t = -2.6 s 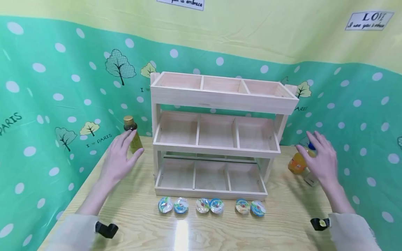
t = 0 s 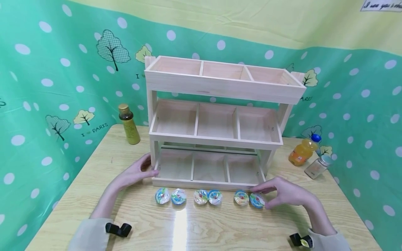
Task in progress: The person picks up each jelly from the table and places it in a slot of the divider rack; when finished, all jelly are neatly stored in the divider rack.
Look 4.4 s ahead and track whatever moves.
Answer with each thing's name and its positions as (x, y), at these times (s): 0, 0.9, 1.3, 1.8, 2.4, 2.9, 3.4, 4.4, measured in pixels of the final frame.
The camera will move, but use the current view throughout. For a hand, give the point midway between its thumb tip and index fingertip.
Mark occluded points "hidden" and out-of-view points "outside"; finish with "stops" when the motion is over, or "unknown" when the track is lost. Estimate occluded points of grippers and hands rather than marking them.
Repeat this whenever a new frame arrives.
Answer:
blue and white jelly cup: (257, 200) (257, 200) (257, 200) (257, 200) (257, 203) (258, 202) (250, 189) (209, 161)
right hand: (257, 201) (257, 202) (257, 204) (256, 205) (254, 207) (256, 205) (248, 193) (205, 163)

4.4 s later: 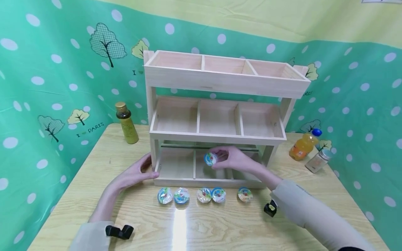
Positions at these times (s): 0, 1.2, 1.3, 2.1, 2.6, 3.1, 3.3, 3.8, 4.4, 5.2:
blue and white jelly cup: (211, 159) (172, 156) (171, 156) (166, 161) stops
right hand: (208, 162) (168, 158) (167, 158) (162, 163) (165, 161) (182, 160) (190, 162) (213, 167) (234, 182) (246, 194)

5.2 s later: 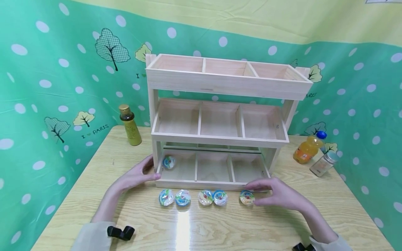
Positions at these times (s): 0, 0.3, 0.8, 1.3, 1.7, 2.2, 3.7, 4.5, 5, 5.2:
yellow jelly cup: (247, 198) (247, 198) (247, 198) (247, 198) (245, 200) (246, 200) (210, 168) (188, 163) (183, 166) (183, 168)
right hand: (248, 197) (249, 199) (248, 200) (244, 201) (242, 203) (243, 204) (206, 170) (183, 165) (179, 169) (178, 171)

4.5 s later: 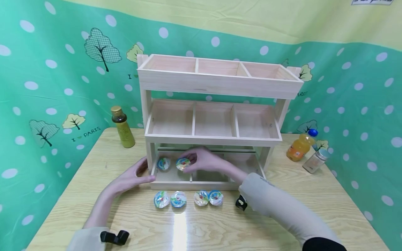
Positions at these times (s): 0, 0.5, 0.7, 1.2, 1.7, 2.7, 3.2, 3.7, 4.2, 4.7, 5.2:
yellow jelly cup: (183, 164) (178, 167) (178, 169) stops
right hand: (178, 166) (173, 170) (173, 172) (173, 174) (173, 174) (191, 166) (205, 177) (212, 189) (214, 197) (213, 201) (213, 201)

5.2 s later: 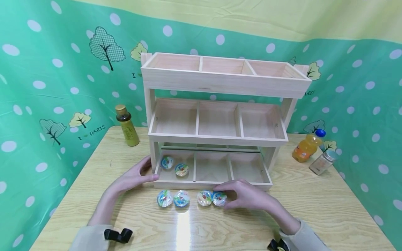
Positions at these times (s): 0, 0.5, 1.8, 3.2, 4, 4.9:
blue and white jelly cup: (219, 199) (219, 199) (223, 193) (207, 162) (205, 162) (203, 163)
right hand: (216, 202) (215, 202) (219, 195) (202, 164) stops

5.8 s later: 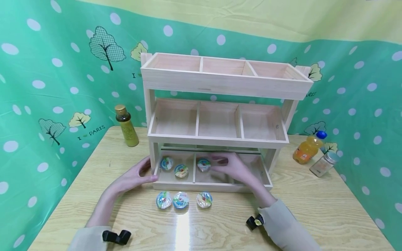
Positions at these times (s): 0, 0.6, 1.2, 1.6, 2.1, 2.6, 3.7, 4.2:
pale orange jelly cup: (204, 199) (204, 199) (204, 199) (204, 199) (204, 200) (204, 201) (209, 194) (217, 178)
right hand: (208, 163) (208, 172) (200, 191) (198, 200) (199, 203) (200, 205) (204, 196) (212, 180)

